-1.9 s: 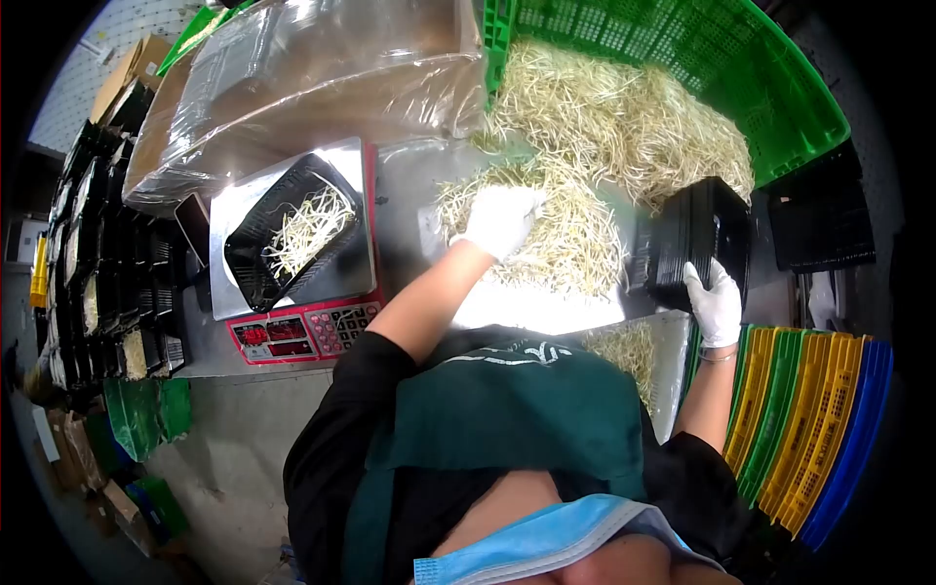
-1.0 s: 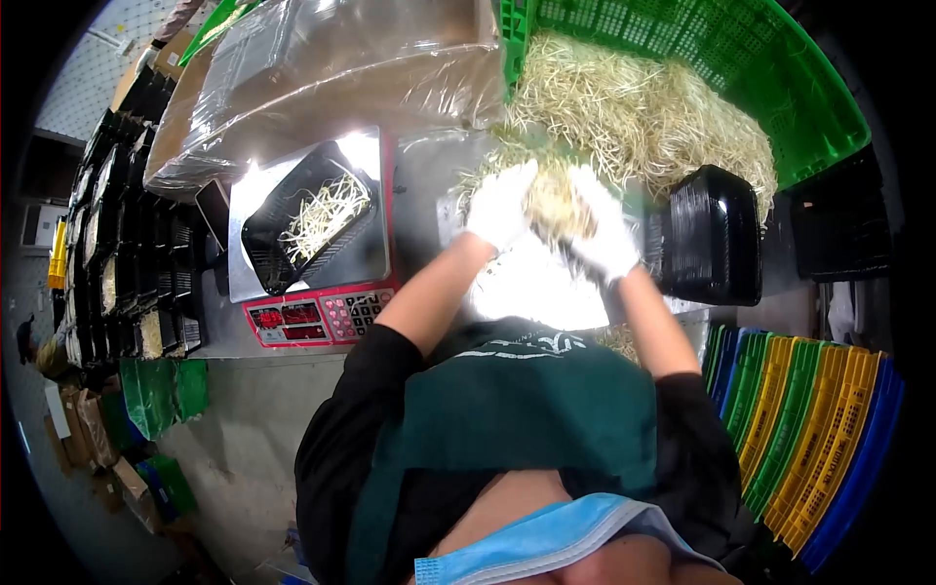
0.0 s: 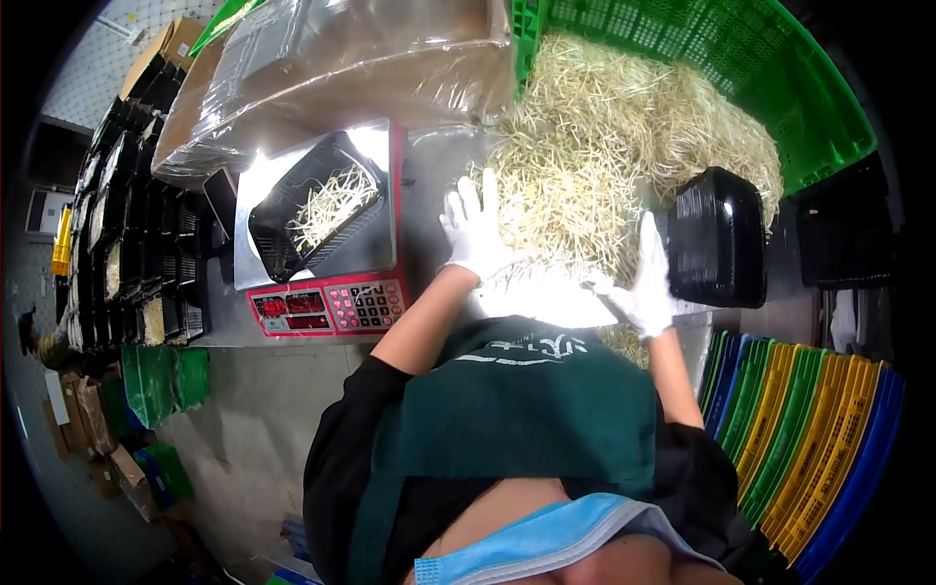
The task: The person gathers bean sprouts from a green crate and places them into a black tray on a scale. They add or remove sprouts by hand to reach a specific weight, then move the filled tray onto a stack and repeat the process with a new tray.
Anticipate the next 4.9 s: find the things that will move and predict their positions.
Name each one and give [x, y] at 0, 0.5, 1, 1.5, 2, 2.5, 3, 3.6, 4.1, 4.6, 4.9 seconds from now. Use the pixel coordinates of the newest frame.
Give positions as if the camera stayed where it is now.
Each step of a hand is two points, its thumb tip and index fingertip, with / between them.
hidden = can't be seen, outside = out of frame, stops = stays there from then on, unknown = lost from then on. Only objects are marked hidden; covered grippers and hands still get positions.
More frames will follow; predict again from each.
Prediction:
black plastic tray: [316, 206] [316, 206] [316, 206] [316, 206] [351, 189] [537, 202] [465, 178] [351, 193] [330, 202] [304, 206] [304, 206]
small pile of bean sprouts: [563, 216] [546, 207] [524, 212] [514, 204] [525, 231] [525, 231] [525, 231] [525, 231] [525, 231] [525, 231] [540, 210]
handful of bean sprouts: hidden hidden hidden [533, 206] [652, 141] [519, 209] [474, 176] [351, 197] [344, 203] hidden hidden
left hand: [524, 251]/[487, 174] [534, 220]/[491, 158] [516, 212]/[507, 187] [514, 257]/[510, 229] [309, 238]/[289, 187] [464, 233]/[463, 173] [364, 235]/[341, 181] [230, 301]/[226, 311] [251, 234]/[236, 209] [481, 239]/[488, 176] [499, 186]/[458, 158]
right hand: [592, 285]/[651, 215] [560, 194]/[573, 145] [536, 199]/[554, 159] [515, 232]/[529, 173] [634, 162]/[617, 106] [521, 250]/[520, 198] [470, 263]/[469, 164] [584, 211]/[596, 163] [609, 260]/[645, 222] [600, 178]/[631, 154] [563, 181]/[570, 148]

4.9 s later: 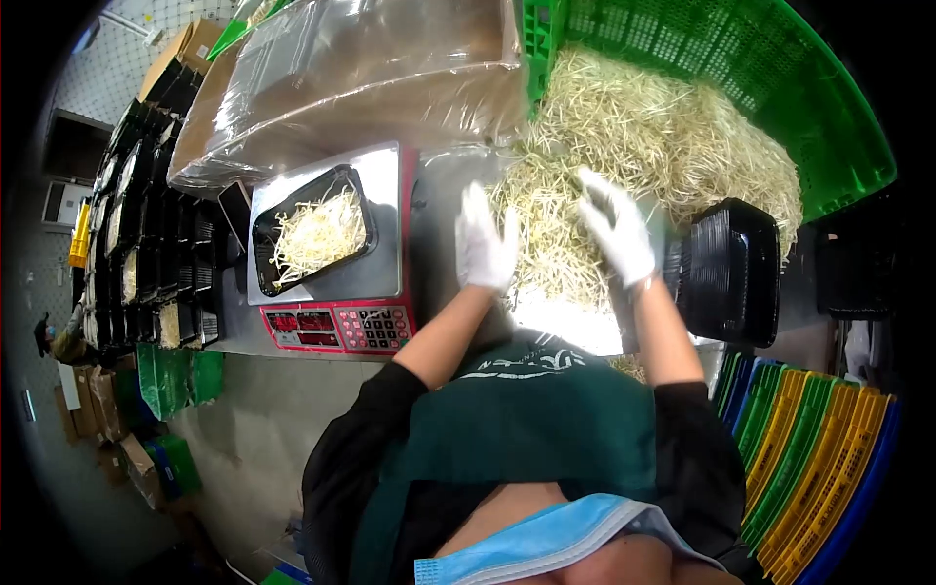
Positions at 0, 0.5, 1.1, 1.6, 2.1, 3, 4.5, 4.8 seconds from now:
small pile of bean sprouts: [548, 241] [555, 245] [561, 254] [540, 256] [541, 259] [569, 249] [546, 246] [551, 248]
handful of bean sprouts: hidden hidden hidden hidden hidden hidden [536, 279] [580, 246]
left hand: [510, 212]/[469, 182] [544, 252]/[562, 232] [563, 226]/[573, 215] [514, 306]/[496, 258] [535, 306]/[533, 267] [527, 245]/[533, 207] [549, 298]/[532, 240] [523, 299]/[499, 240]
right hand: [573, 212]/[582, 176] [524, 172]/[526, 155] [605, 239]/[610, 204] [570, 222]/[566, 196] [548, 202]/[546, 168] [617, 236]/[616, 219] [520, 305]/[537, 244] [563, 245]/[567, 212]

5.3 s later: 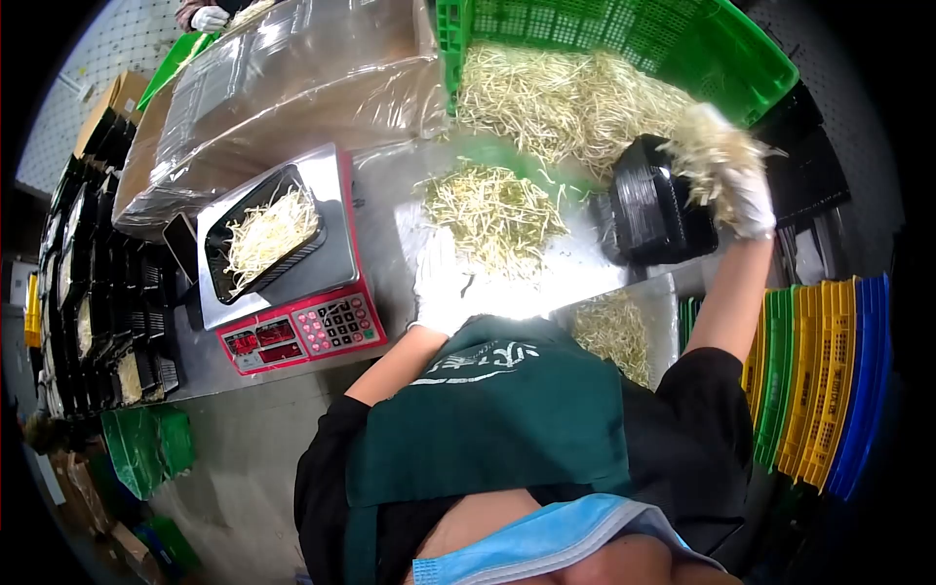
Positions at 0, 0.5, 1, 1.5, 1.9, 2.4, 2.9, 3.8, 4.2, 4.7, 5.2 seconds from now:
black plastic tray: [682, 200] [678, 196] [676, 89] stops
handful of bean sprouts: [709, 158] [673, 183] [681, 77] [676, 89] stops
left hand: [478, 276]/[445, 233] [466, 271]/[439, 233] [471, 242]/[445, 201] [481, 210]/[486, 196] [482, 257]/[469, 193] [477, 225]/[466, 190] [489, 285]/[481, 235] [478, 238]/[455, 192] [476, 246]/[490, 234] [482, 265]/[461, 210] [475, 282]/[457, 233]
right hand: [709, 151]/[705, 111] [648, 216]/[666, 224] [677, 100]/[686, 99] [495, 171]/[495, 150] [512, 274]/[522, 205] [533, 194]/[542, 156] [496, 193]/[492, 168] [540, 280]/[549, 214] [507, 218]/[507, 173] [511, 262]/[484, 221] [547, 277]/[559, 205]

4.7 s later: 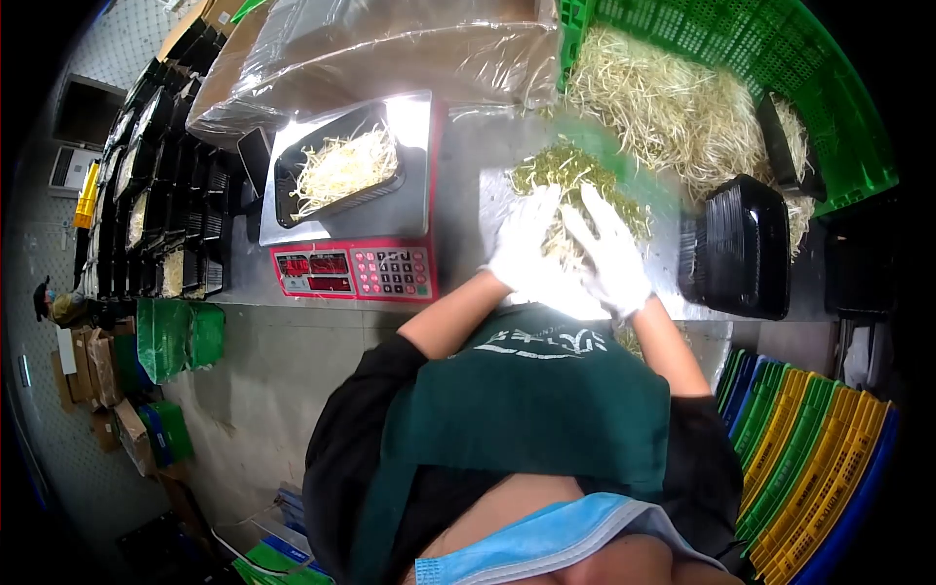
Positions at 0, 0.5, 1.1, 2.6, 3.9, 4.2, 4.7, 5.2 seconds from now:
small pile of bean sprouts: [573, 208] [579, 221] [577, 214] [580, 219] [586, 213] [579, 218] [574, 207] [598, 203]
handful of bean sprouts: hidden hidden hidden hidden [590, 244] [581, 254] [633, 232] [762, 241]
left hand: [555, 253]/[549, 192] [543, 269]/[539, 215] [583, 241]/[582, 200] [547, 285]/[537, 207] [561, 266]/[567, 213] [537, 281]/[537, 227] [551, 260]/[554, 225] [592, 241]/[574, 168]
right hand: [585, 260]/[569, 210] [616, 287]/[649, 217] [585, 233]/[592, 191] [591, 310]/[643, 240] [602, 269]/[614, 227] [599, 301]/[629, 224] [610, 234]/[624, 204] [763, 264]/[784, 236]

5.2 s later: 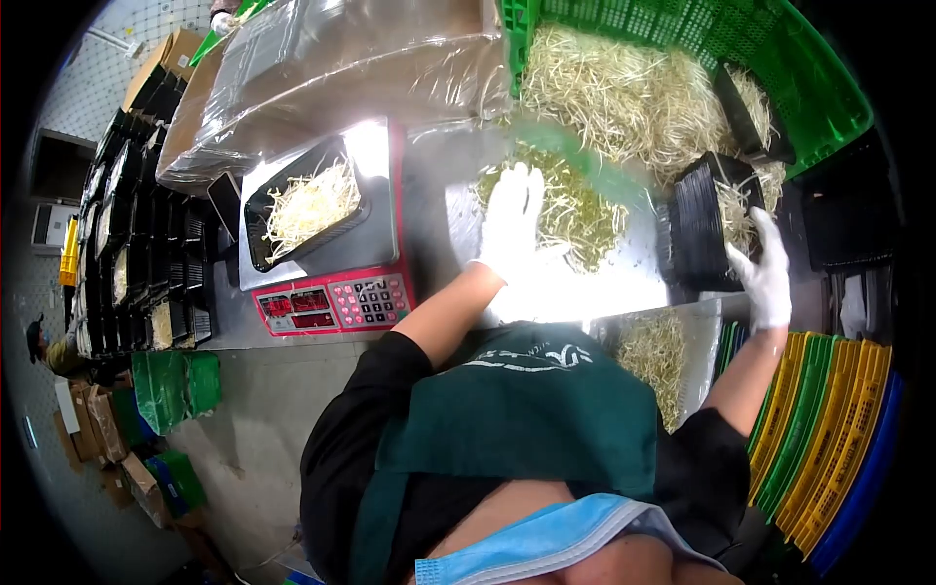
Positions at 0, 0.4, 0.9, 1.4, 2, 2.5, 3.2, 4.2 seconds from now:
small pile of bean sprouts: [563, 205] [563, 217] [563, 243] [672, 377] hidden hidden hidden hidden
handful of bean sprouts: [736, 215] [733, 234] stops
large clump of bean sprouts: [586, 85] [586, 85] [586, 85] [586, 85] [586, 85] [582, 103] [575, 188] [543, 193]
left hand: [563, 242]/[535, 173] [554, 165]/[545, 141] [547, 298]/[524, 221] [639, 379]/[680, 339] [524, 247]/[509, 201] [554, 146]/[575, 158] [606, 209]/[613, 216] [583, 206]/[588, 219]
right hand: [740, 238]/[757, 206] [618, 214]/[652, 184] [546, 193]/[535, 170] [720, 399]/[735, 403] [602, 27]/[623, 18] [557, 29]/[576, 39] [541, 143]/[565, 145] [500, 38]/outside

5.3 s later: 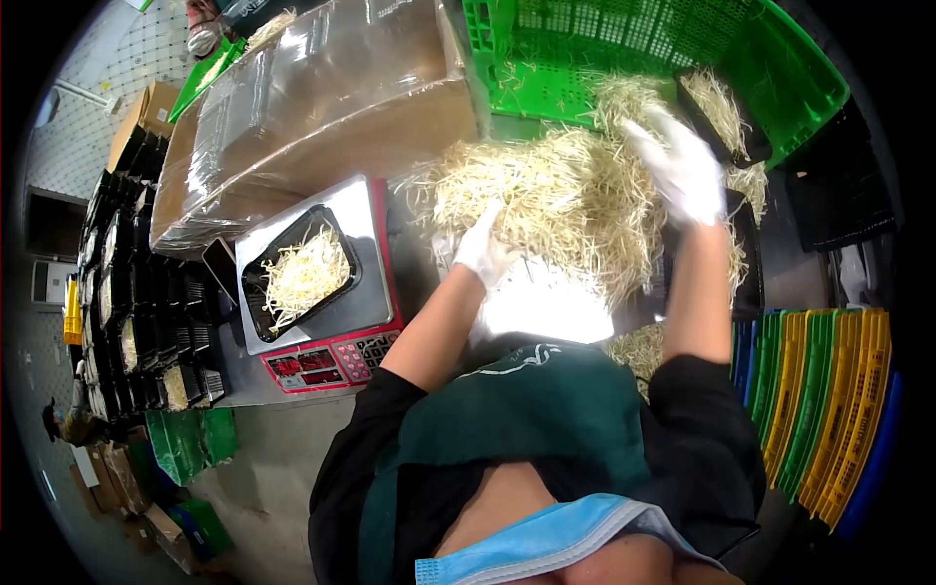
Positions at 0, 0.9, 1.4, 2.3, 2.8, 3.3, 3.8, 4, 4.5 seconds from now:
black plastic tray: [301, 273] [301, 273] [301, 273] [314, 275] [320, 272] [368, 238] [355, 253] [367, 253] [370, 255]
large clump of bean sprouts: [519, 193] [472, 227] [467, 230] [429, 301] stops
handful of bean sprouts: hidden hidden [481, 204] [501, 168] [460, 226] [315, 260] [327, 255] [352, 257] [364, 254]
left hand: [493, 201]/[505, 206] [478, 314]/[468, 276] [470, 315]/[470, 286] [280, 326]/[255, 278] [284, 326]/[265, 281] [319, 285]/[295, 242] [316, 269]/[271, 208] [364, 293]/[301, 214] [372, 299]/[331, 231]
right hand: [621, 131]/[645, 124] [455, 196]/[487, 127] [476, 229]/[479, 151] [498, 203]/[492, 133] [482, 263]/[469, 184] [358, 244]/[293, 201] [352, 282]/[331, 246] [395, 273]/[347, 213] [404, 244]/[354, 189]

